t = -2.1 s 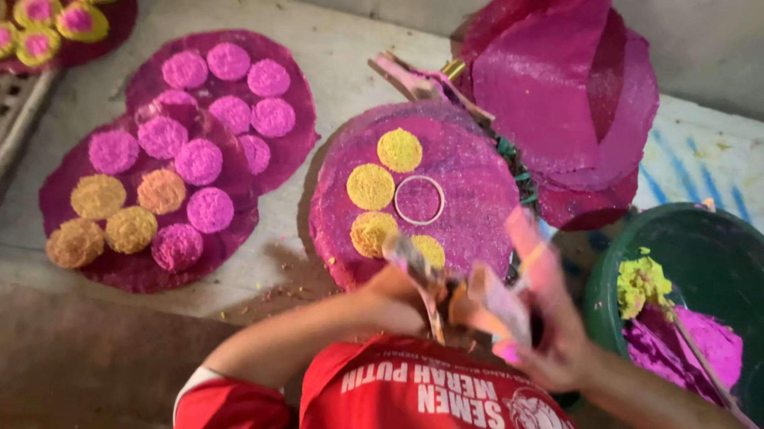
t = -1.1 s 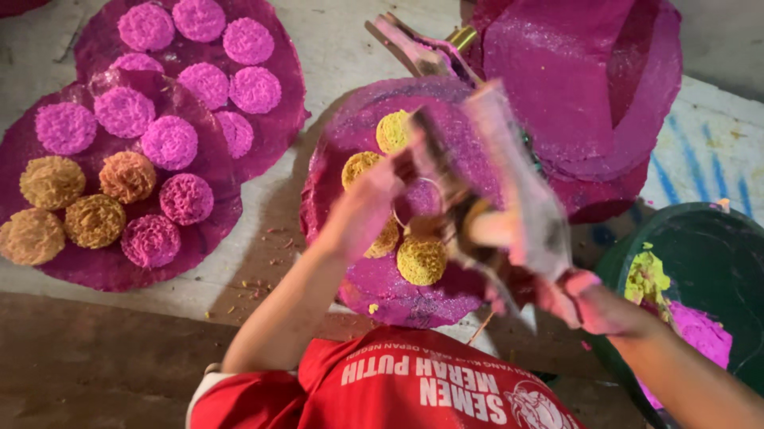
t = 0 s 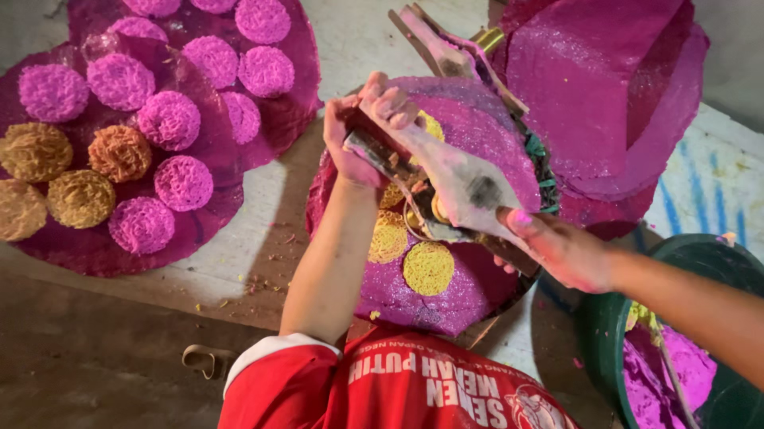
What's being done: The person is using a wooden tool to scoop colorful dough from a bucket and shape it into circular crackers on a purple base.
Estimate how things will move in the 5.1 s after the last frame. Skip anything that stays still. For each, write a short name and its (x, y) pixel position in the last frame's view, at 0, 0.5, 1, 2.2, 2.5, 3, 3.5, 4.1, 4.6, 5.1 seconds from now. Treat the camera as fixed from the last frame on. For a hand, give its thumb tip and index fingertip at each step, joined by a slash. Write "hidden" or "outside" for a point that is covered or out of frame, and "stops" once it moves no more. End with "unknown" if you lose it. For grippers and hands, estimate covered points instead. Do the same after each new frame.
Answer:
wooden press barrel with brass nozzle: (424, 205) (445, 184) (451, 194) (613, 288) (642, 316) (670, 349) (545, 314) (504, 283) (515, 267) (528, 263)
wooden press plunger: (475, 191) (489, 178) (495, 184) (682, 338) (693, 369) (717, 406) (591, 325) (535, 268) (541, 251) (556, 249)
white ring mold: (420, 222) (420, 222) (420, 222) (436, 218) (440, 220) (493, 259) (477, 253) stops
left hand: (330, 106)/(369, 100) (377, 81)/(401, 88) (379, 89)/(400, 93) (448, 250)/(426, 172) (451, 257)/(437, 182) (511, 302)/(522, 237) (511, 228)/(570, 223) (441, 162)/(467, 194) (457, 147)/(475, 179) (475, 154)/(489, 179)
right hand: (516, 215)/(492, 246) (525, 207)/(510, 218) (520, 208)/(519, 249) (687, 411)/(598, 309) outside/(626, 322) outside/(640, 349) (611, 361)/(550, 356) (565, 292)/(558, 329) (561, 279)/(553, 281) (579, 273)/(579, 289)

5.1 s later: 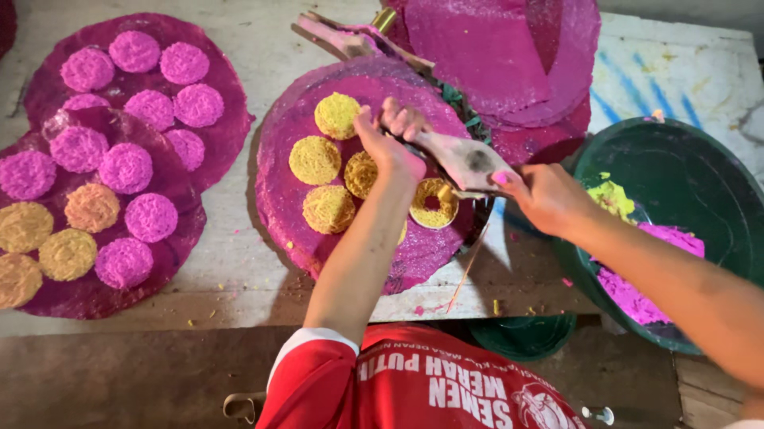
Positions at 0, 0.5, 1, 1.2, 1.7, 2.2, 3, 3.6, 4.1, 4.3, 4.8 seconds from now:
wooden press barrel with brass nozzle: (454, 185) (456, 179) (501, 175) (540, 196) (585, 227) (587, 232) (579, 233) (451, 359) (334, 219) (447, 250) (569, 284)
wooden press plunger: (472, 162) (476, 161) (529, 172) (572, 194) (614, 230) (618, 228) (612, 227) (529, 363) (555, 308) (571, 264) (649, 293)
white ring mold: (433, 204) (433, 204) (433, 204) (433, 204) (433, 204) (436, 206) (445, 159) stops
left hand: (369, 106)/(387, 122) (374, 85)/(399, 103) (436, 208)/(444, 160) (450, 206)/(468, 167) (441, 231)/(455, 209) (440, 224)/(459, 196) (481, 208)/(475, 122) (451, 371)/(460, 345) (357, 266)/(373, 252) (432, 276)/(448, 282) (571, 329)/(590, 299)
right hand: (497, 175)/(515, 195) (503, 173)/(511, 188) (562, 199)/(530, 213) (602, 246)/(543, 234) (620, 281)/(564, 258) (619, 285)/(561, 262) (600, 283)/(555, 263) (574, 373)/(533, 324) (614, 345)/(619, 329) (674, 280)/(682, 264) outside

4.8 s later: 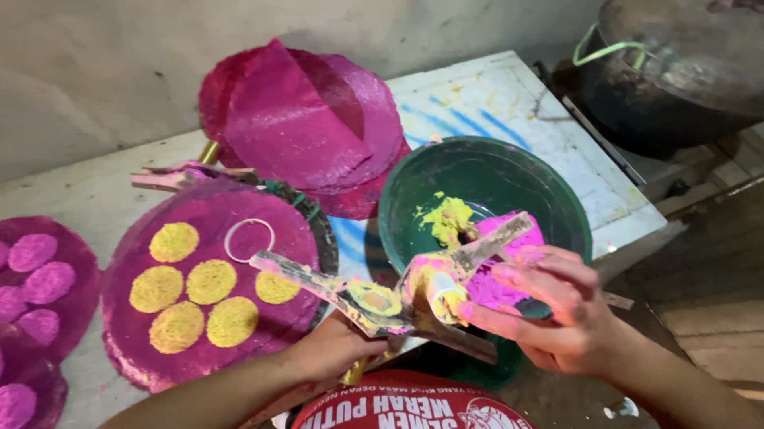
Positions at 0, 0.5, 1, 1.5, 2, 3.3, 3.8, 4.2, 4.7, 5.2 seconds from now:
wooden press barrel with brass nozzle: (372, 305) (396, 291) (346, 254) (365, 254) (374, 244) (282, 322) (110, 331) (136, 309) (141, 327) (150, 348)
wooden press plunger: (439, 281) (456, 272) (385, 199) (392, 201) (399, 195) (335, 275) (117, 255) (121, 236) (161, 253) (183, 285)
short wooden dough spatula: hidden hidden (482, 227) (473, 210) (464, 212) (291, 332) (191, 344) (205, 319) (235, 298) (166, 339)
left hand: (386, 346)/(401, 309) (408, 332)/(425, 305) (382, 271)/(378, 258) (399, 269)/(395, 255) (408, 255)/(403, 241) (298, 334)/(299, 307) (133, 306)/(103, 287) (162, 297)/(75, 271) (176, 307)/(98, 269) (181, 348)/(164, 330)
right hand: (507, 311)/(471, 317) (540, 287)/(500, 287) (486, 237)/(497, 225) (504, 222)/(491, 212) (498, 226)/(477, 209) (345, 332)/(319, 320) (252, 355)/(220, 329) (238, 330)/(216, 304) (273, 290)/(260, 284) (259, 324)/(228, 309)

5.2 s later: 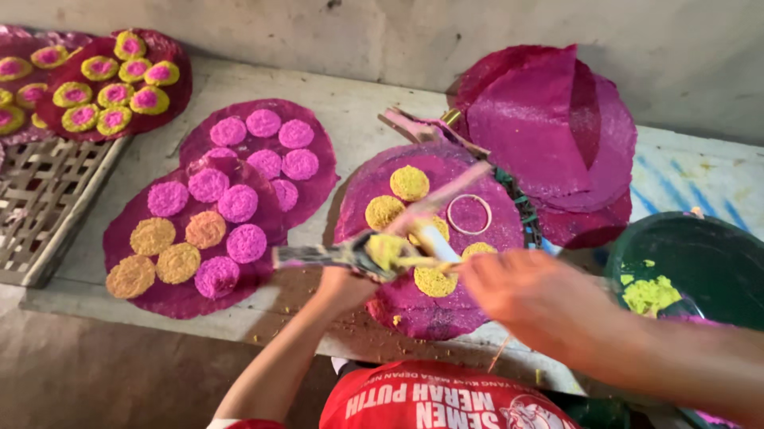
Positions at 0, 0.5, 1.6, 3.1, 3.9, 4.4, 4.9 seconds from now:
wooden press barrel with brass nozzle: (376, 256) (392, 262) (423, 226) (521, 352) (436, 254) (505, 237) (507, 245)
wooden press plunger: (424, 220) (431, 226) (464, 158) (653, 381) (501, 277) (553, 286) (555, 285)
round tray with purple sheet: (432, 238) (432, 238) (432, 238) (432, 238) (407, 222) (402, 242) (393, 244)
short wooden dough spatula: (430, 262) (430, 268) (494, 254) (669, 334) stops
left hand: (399, 270)/(390, 248) (391, 275)/(389, 230) (442, 225)/(436, 181) (543, 390)/(555, 339) (373, 278)/(331, 235) (313, 241)/(293, 213) (301, 249)/(301, 230)
right hand: (509, 296)/(485, 266) (481, 294)/(473, 280) (515, 298)/(506, 275) (665, 420)/(644, 359) (496, 355)/(463, 302) (494, 341)/(485, 292) (491, 331)/(493, 288)

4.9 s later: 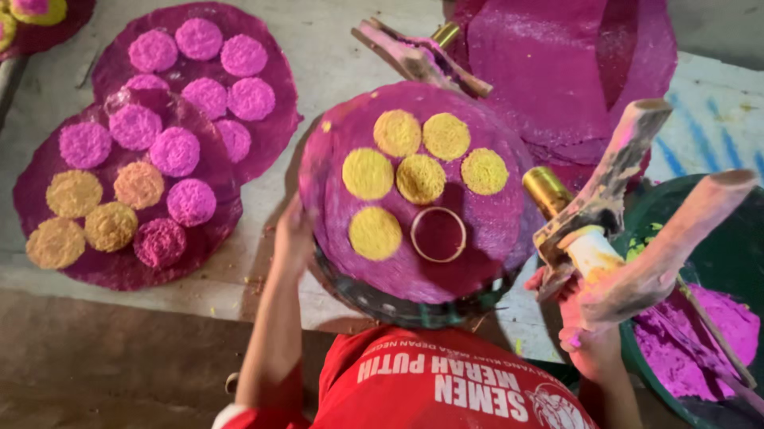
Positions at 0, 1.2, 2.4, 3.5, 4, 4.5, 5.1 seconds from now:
wooden press barrel with brass nozzle: (575, 226) (450, 251) (414, 198) (412, 189) (498, 202) (596, 243) (646, 261)
wooden press plunger: (633, 280) (507, 250) (452, 183) (446, 175) (561, 201) (665, 270) (714, 298)
white ring mold: (438, 234) (438, 234) (438, 234) (438, 234) (418, 226) (423, 227) (474, 242)
left hand: (314, 207)/(312, 183) (367, 175)/(430, 145) (338, 131)/(353, 135) (334, 109)/(358, 120) (407, 243)/(415, 205) (421, 251)/(409, 198) (485, 280)/(470, 206)
right hand: (551, 326)/(548, 270) (559, 298)/(489, 292) (483, 208)/(488, 224) (482, 199)/(491, 233) (632, 251)/(535, 262) (694, 330)/(578, 282) (698, 342)/(615, 309)

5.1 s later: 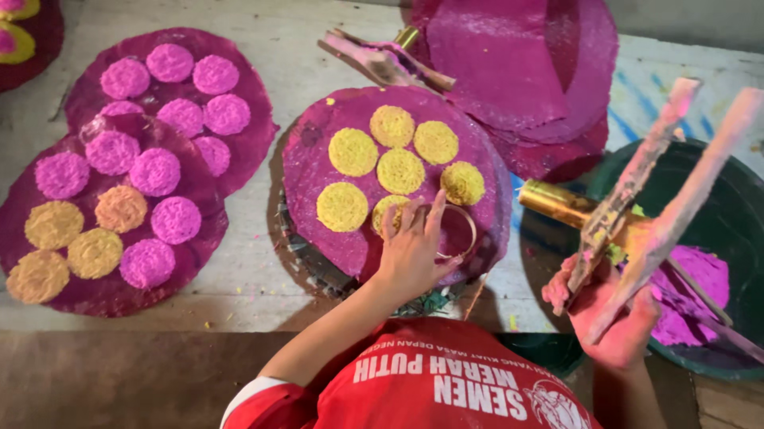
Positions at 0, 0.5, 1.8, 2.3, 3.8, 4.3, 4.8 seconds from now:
wooden press barrel with brass nozzle: (600, 220) (462, 230) (470, 224) (488, 217) (334, 316) (423, 281) (414, 279)
wooden press plunger: (663, 244) (505, 214) (484, 201) (506, 195) (569, 401) (498, 249) (492, 257)
left hand: (460, 261)/(437, 191) (392, 138)/(440, 126) (366, 167)/(394, 183) (396, 151)/(419, 168) (345, 302)/(372, 278) (437, 317)/(444, 296) (428, 316)/(436, 293)
right hand: (654, 286)/(581, 270) (549, 231)/(526, 271) (513, 209)/(519, 225) (543, 201)/(542, 214) outside/(646, 400) (591, 307)/(609, 288) (597, 320)/(572, 324)

